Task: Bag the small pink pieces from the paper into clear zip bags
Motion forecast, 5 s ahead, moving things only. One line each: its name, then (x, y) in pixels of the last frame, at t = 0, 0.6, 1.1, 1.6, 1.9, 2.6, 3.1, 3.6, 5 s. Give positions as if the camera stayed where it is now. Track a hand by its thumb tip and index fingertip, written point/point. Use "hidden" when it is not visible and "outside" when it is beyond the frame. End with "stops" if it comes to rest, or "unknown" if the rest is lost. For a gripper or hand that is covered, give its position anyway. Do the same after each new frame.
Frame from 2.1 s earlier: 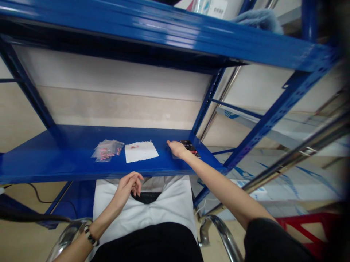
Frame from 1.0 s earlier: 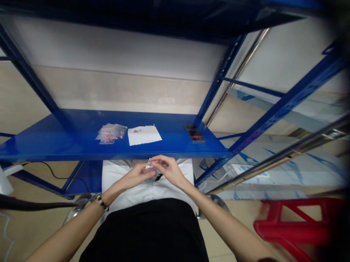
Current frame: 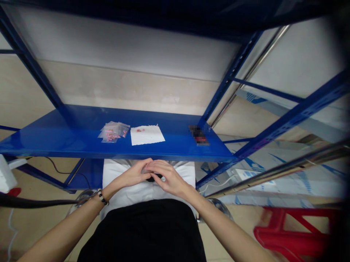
small clear zip bag: hidden hidden hidden (144, 165) (145, 166) (137, 156) (135, 156) (134, 159) (135, 159)
left hand: (153, 173)/(153, 171) (153, 181)/(157, 179) (148, 173)/(151, 173) (146, 163)/(147, 164) (148, 162)/(149, 165) (145, 150)/(145, 153) (144, 148)/(144, 151) (140, 147)/(142, 147) (144, 150)/(145, 152)
right hand: (153, 175)/(146, 172) (151, 189)/(149, 187) (150, 184)/(144, 183) (148, 127)/(145, 126) (147, 126)/(143, 128) (147, 128)/(142, 129) (147, 128)/(143, 129) (147, 127)/(143, 129) (137, 135)/(136, 138)

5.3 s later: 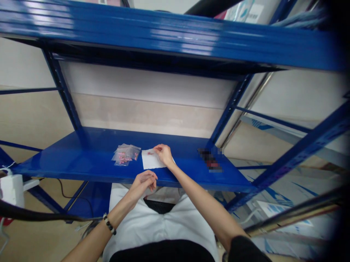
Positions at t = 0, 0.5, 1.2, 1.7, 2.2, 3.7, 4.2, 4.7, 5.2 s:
right hand: (155, 149)/(153, 149) (153, 152)/(151, 153) (146, 172)/(147, 173) (152, 148)/(150, 149) (151, 149)/(149, 149) (149, 152)/(147, 152) (142, 172)/(142, 172) (152, 155)/(150, 155) (147, 158)/(147, 158)

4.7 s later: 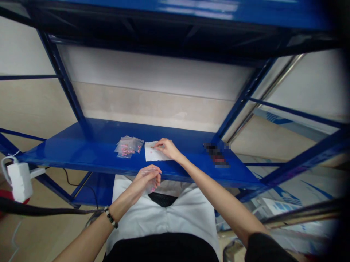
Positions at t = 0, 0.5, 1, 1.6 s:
right hand: (155, 148)/(154, 148) (151, 151)/(151, 152) (148, 169)/(148, 169) (156, 145)/(155, 146)

